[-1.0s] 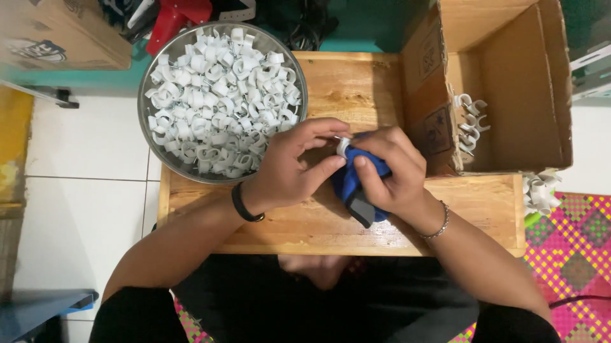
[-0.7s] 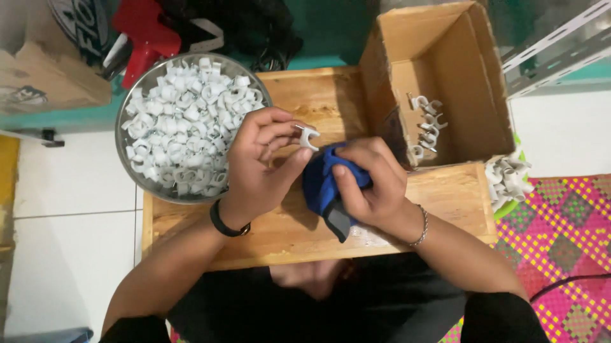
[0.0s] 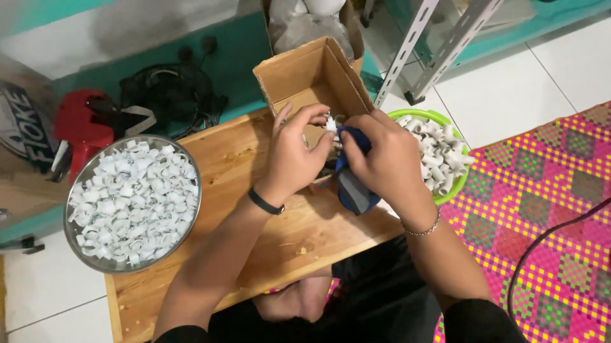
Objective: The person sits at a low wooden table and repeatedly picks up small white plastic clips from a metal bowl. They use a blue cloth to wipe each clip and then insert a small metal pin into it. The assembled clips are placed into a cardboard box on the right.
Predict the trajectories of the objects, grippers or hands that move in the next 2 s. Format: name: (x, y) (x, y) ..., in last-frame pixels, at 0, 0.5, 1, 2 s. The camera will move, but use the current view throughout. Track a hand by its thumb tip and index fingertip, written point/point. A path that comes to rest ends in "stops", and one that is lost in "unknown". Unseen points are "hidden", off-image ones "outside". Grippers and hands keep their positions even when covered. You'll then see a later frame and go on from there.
blue cloth with gray edge: (353, 173) (327, 191) (220, 220) (186, 240)
left hand: (331, 135)/(329, 110) (297, 134)/(299, 123) (152, 226)/(138, 212) (152, 215)/(151, 198)
right hand: (346, 132)/(347, 126) (322, 143)/(322, 135) (148, 226)/(145, 220) (156, 204)/(156, 197)

